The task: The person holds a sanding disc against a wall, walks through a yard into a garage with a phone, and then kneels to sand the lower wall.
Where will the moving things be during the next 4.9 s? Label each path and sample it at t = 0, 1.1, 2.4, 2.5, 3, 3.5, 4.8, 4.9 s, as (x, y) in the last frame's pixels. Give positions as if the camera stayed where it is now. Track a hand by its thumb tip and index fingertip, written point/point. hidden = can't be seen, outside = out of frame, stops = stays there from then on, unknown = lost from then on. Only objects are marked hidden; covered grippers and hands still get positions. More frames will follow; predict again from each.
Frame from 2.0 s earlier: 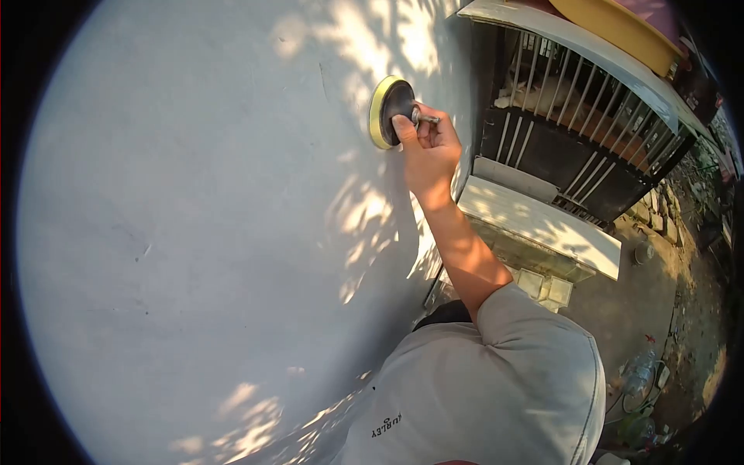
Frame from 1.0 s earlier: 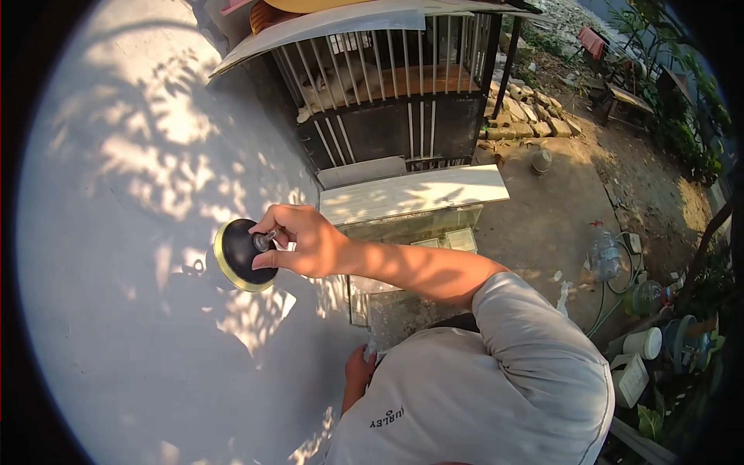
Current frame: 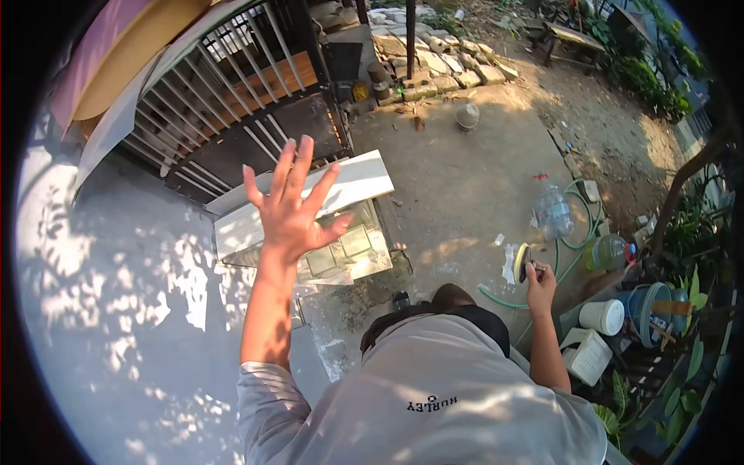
yellow and black sanding disc: (522, 263) (555, 95) (515, 49) (516, 49) (582, 93) (625, 110) (656, 87) (659, 91)
smartphone in a brown case: hidden hidden outside outside (514, 36) (581, 41) (626, 49) (631, 50)
left hand: (341, 198)/(312, 156) outside outside outside (501, 16)/(504, 29) (571, 26)/(576, 40) (626, 47)/(627, 54) (630, 48)/(631, 54)
right hand: (530, 264)/(532, 265) (559, 92)/(559, 98) (519, 46)/(518, 50) (520, 47)/(520, 50) (585, 92)/(585, 97) (627, 109)/(626, 112) (657, 87)/(657, 89) (659, 90)/(659, 92)

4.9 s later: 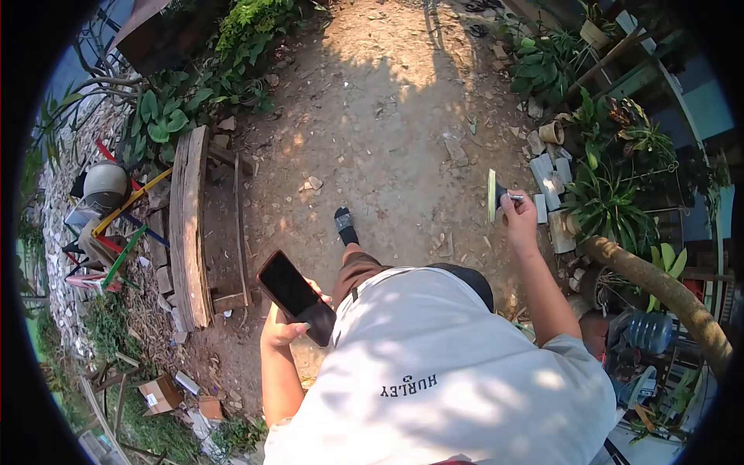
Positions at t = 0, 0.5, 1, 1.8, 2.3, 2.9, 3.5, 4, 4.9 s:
yellow and black sanding disc: (495, 195) (464, 83) outside outside outside outside outside outside hidden
smartphone in a brown case: (298, 298) (278, 16) outside outside outside outside outside outside outside
left hand: (305, 328)/(309, 279) (268, 17)/(295, 11) outside outside outside outside outside outside outside
right hand: (498, 197)/(499, 196) (473, 79)/(469, 88) outside outside outside outside outside outside outside

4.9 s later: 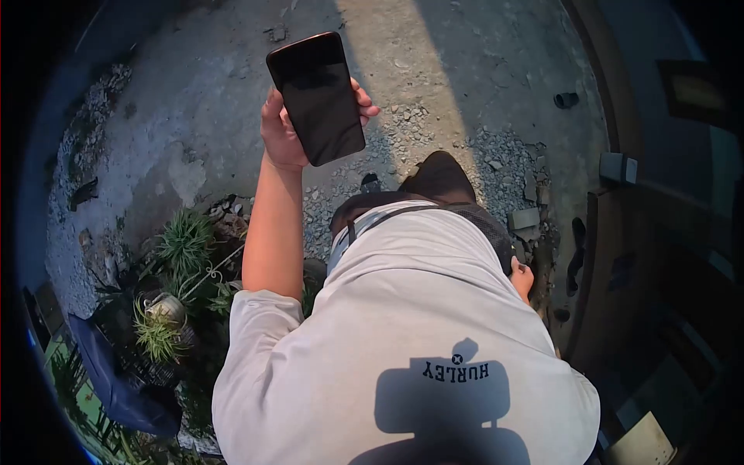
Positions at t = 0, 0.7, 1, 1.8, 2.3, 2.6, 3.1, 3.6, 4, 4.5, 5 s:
yellow and black sanding disc: hidden (559, 8) outside outside hidden hidden hidden hidden hidden hidden hidden
right hand: (512, 256)/(514, 265) (563, 5)/(562, 13) outside outside unknown

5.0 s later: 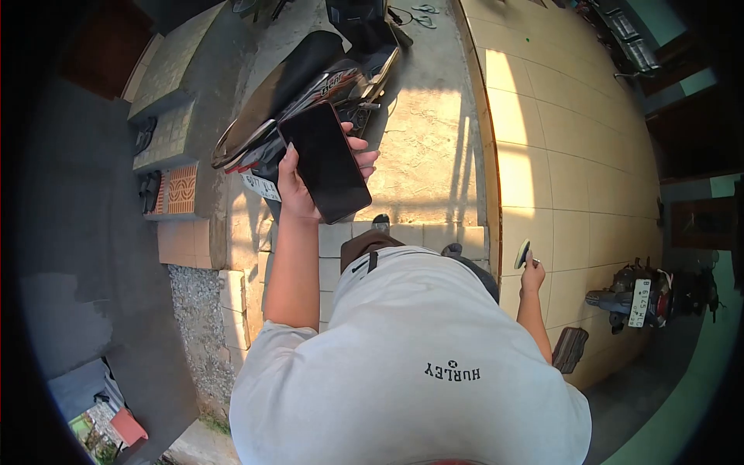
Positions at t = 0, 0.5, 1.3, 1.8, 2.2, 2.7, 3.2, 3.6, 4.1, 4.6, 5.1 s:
yellow and black sanding disc: (523, 253) (537, 133) (528, 33) outside outside outside outside outside outside outside outside
smartphone in a brown case: (325, 162) outside outside outside outside outside outside outside outside outside outside
left hand: (284, 149)/(349, 127) outside outside outside outside outside outside outside outside outside outside
right hand: (529, 252)/(527, 260) (540, 214)/(538, 228) (530, 30)/(531, 37) outside outside outside outside outside outside outside outside

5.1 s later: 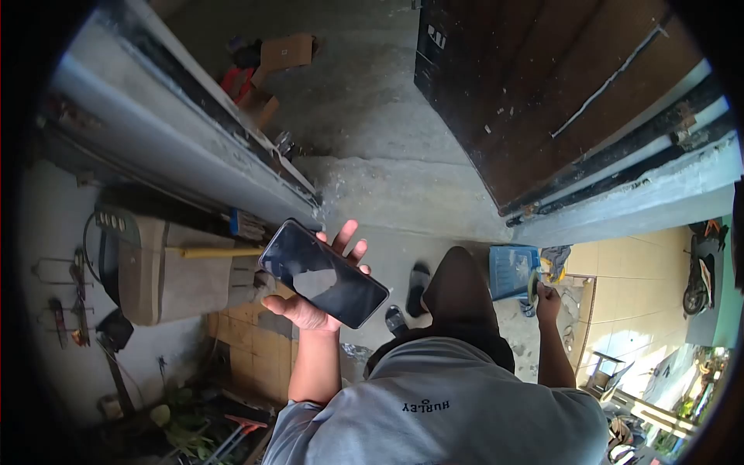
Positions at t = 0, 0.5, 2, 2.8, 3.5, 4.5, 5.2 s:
yellow and black sanding disc: (535, 287) (533, 203) outside outside outside hidden outside
smartphone in a brown case: (323, 274) outside outside outside outside outside outside
left hand: (264, 303)/(324, 232) outside outside outside outside outside outside
right hand: (536, 283)/(539, 292) (537, 196)/(543, 209) outside outside outside outside outside

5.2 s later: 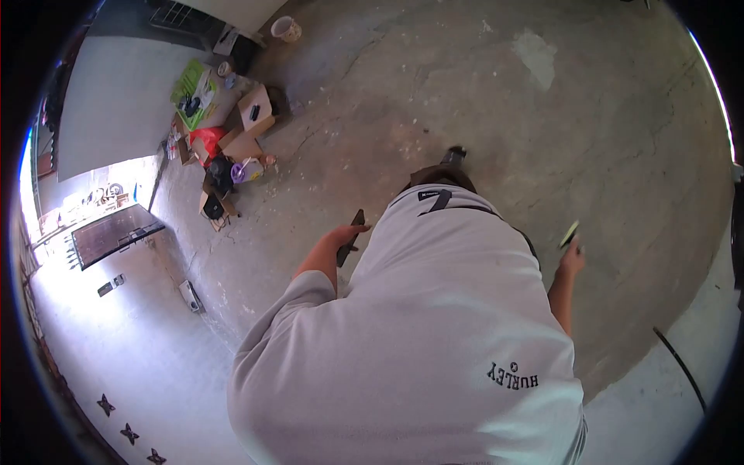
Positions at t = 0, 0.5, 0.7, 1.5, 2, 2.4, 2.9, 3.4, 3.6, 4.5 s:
yellow and black sanding disc: (570, 234) (630, 180) (646, 163) (659, 89) hidden hidden hidden hidden hidden hidden
smartphone in a brown case: (350, 237) (481, 54) (517, 66) hidden hidden hidden hidden hidden hidden hidden
left hand: (370, 227)/(358, 233) (493, 49)/(478, 59) (526, 59)/(511, 67) unknown
right hand: (575, 236)/(570, 244) (618, 202)/(613, 213) (650, 160)/(645, 170) (661, 85)/(661, 97) unknown

